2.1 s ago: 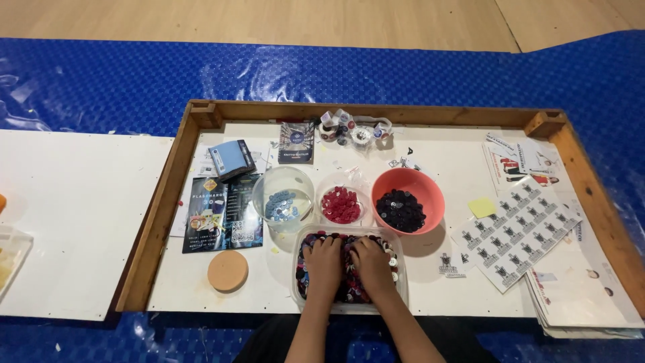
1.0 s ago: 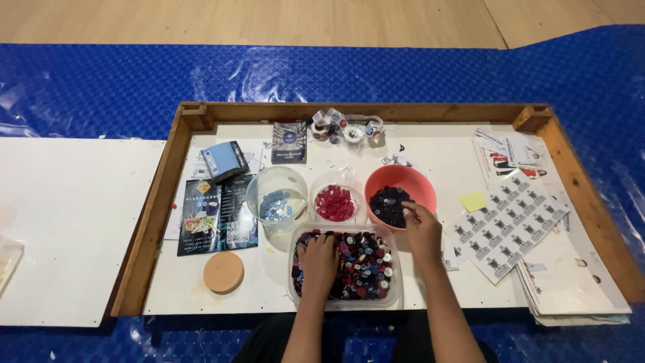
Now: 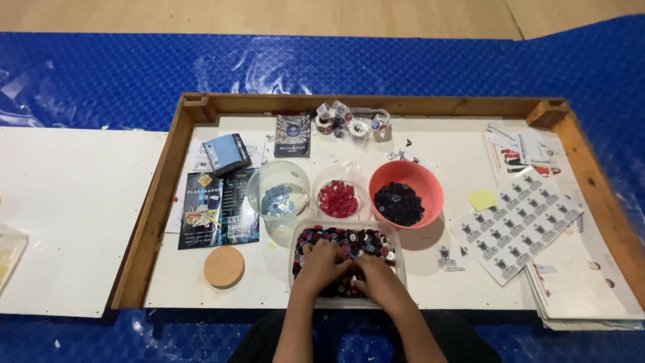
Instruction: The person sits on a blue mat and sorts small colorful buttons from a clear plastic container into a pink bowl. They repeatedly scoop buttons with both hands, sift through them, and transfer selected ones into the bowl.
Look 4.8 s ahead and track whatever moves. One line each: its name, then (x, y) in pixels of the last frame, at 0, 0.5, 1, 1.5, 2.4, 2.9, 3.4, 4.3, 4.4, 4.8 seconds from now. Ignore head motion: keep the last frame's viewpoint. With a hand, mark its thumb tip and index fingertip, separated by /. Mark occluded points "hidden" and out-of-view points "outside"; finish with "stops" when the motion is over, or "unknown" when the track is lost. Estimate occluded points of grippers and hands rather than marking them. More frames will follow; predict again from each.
left hand: (348, 264)/(342, 263) (345, 266)/(344, 261) (349, 271)/(348, 267) (350, 256)/(342, 245) (332, 247)/(335, 234) (334, 242)/(338, 248) (335, 241)/(338, 237) (340, 207)/(347, 214) (334, 210)/(342, 205) (336, 244)/(344, 236)
right hand: (355, 284)/(350, 269) (358, 270)/(359, 267) (362, 266)/(355, 261) (360, 260)/(357, 248) (361, 255)/(358, 249) (358, 255)/(358, 250) (357, 256)/(356, 252) (372, 243)/(368, 236) (370, 248)/(368, 238) (379, 244)/(374, 236)

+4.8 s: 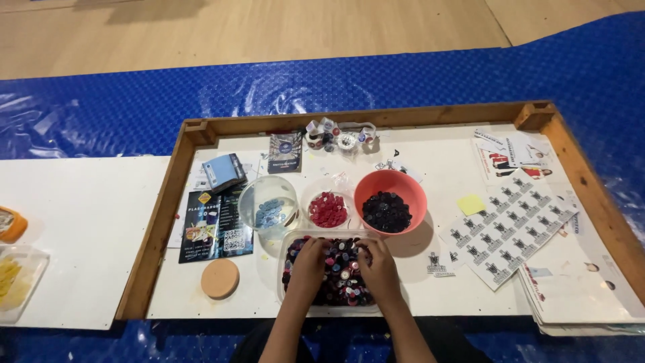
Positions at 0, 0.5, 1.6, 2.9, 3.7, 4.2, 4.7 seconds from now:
left hand: (322, 253)/(330, 245) (324, 283)/(330, 267) (320, 257)/(327, 246) (318, 216)/(326, 203) (346, 284)/(345, 260) (317, 300)/(316, 265) (322, 271)/(317, 264)
right hand: (361, 251)/(357, 244) (348, 274)/(344, 269) (346, 264)/(345, 262) (343, 259)/(343, 260) (346, 268)/(341, 257) (363, 300)/(349, 260) (345, 274)/(342, 253)

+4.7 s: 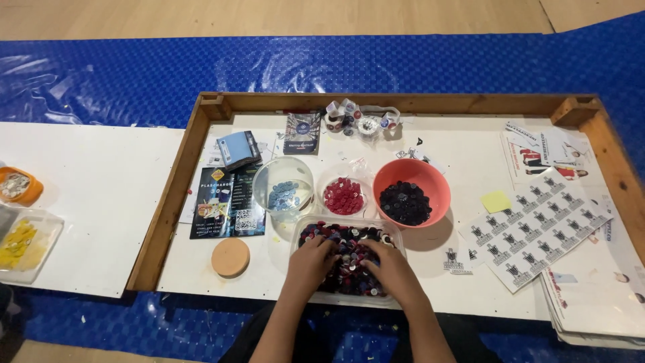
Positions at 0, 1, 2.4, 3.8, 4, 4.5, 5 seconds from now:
left hand: (337, 257)/(332, 250) (346, 264)/(340, 256) (339, 202)/(344, 206) outside/(218, 348) outside outside (257, 351)/(259, 330)
right hand: (361, 262)/(359, 241) (358, 273)/(364, 269) (366, 252)/(358, 255) outside (373, 360)/(381, 341) outside outside/(537, 353)

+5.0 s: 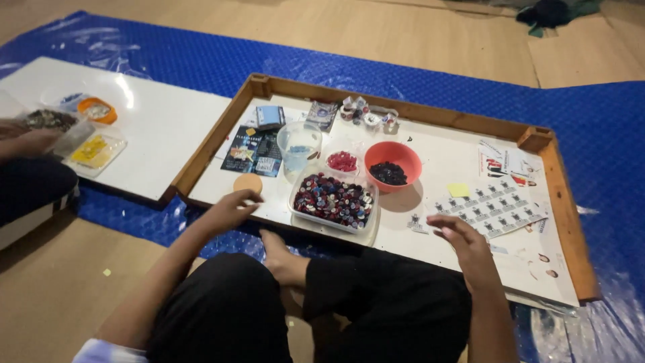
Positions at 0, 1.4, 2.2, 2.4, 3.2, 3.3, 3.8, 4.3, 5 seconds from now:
red button: hidden hidden hidden hidden hidden hidden hidden (328, 187) (352, 157)
left hand: (259, 209)/(262, 201) (296, 131)/(298, 126) (322, 179)/(325, 169) (311, 193)/(315, 196) (315, 223)/(321, 207) (314, 217)/(318, 205) (313, 217)/(316, 206) (319, 196)/(322, 193) (316, 211)/(318, 207)
right hand: (444, 227)/(431, 220) (361, 181)/(363, 182) (321, 156)/(327, 157) (329, 178)/(329, 183) (321, 201)/(319, 198) (324, 206)/(321, 200) (330, 203)/(331, 201) (328, 187)/(328, 189) (355, 160)/(354, 156)

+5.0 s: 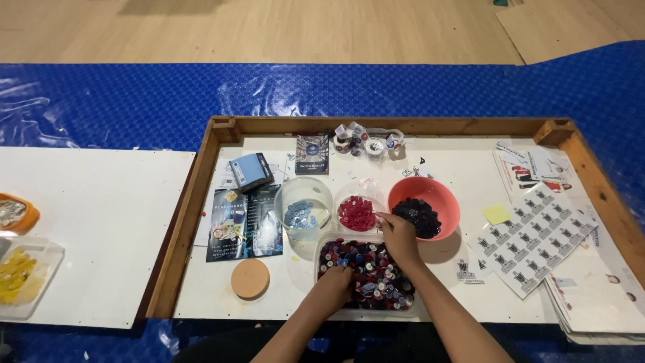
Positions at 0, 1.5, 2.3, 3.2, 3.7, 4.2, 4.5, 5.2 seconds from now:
black button: hidden hidden hidden hidden hidden (352, 254) (414, 214) hidden
left hand: (345, 290)/(347, 285) (340, 281)/(350, 269) (353, 296)/(349, 285) (370, 297)/(377, 274) (328, 259)/(330, 260) (353, 266)/(350, 256) (322, 276)/(325, 265) (344, 270)/(340, 272)
right hand: (382, 220)/(376, 212) (368, 224)/(367, 222) (380, 272)/(362, 262) (367, 261)/(367, 261) (363, 256)/(363, 252) (355, 261)/(349, 254) (418, 220)/(414, 212) (368, 283)/(363, 281)

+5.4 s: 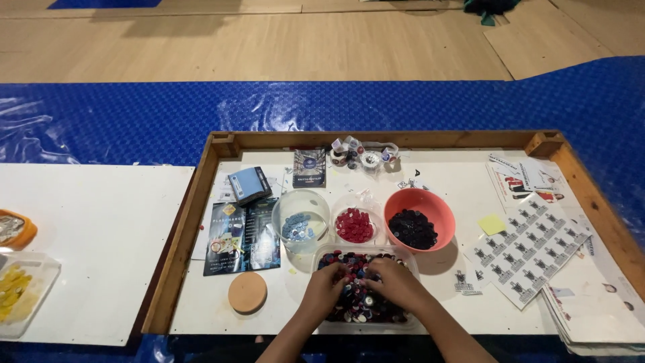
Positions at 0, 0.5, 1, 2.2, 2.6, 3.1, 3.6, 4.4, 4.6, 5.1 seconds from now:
black button: hidden hidden hidden hidden hidden hidden hidden (385, 248) (419, 222) hidden
left hand: (348, 279)/(349, 273) (334, 290)/(339, 280) (358, 309)/(367, 287) (340, 285)/(350, 268) (348, 304)/(357, 288) (344, 280)/(350, 260) (341, 294)/(349, 287) (350, 291)/(352, 263) (353, 290)/(353, 270) (352, 293)/(353, 279)
right hand: (361, 282)/(366, 279) (374, 272)/(374, 270) (368, 280)/(369, 283) (400, 239)/(397, 242) (386, 247)/(384, 250) (360, 292)/(352, 288) (368, 267)/(364, 267) (379, 249)/(378, 249) (420, 223)/(420, 220) (350, 265)/(355, 269)

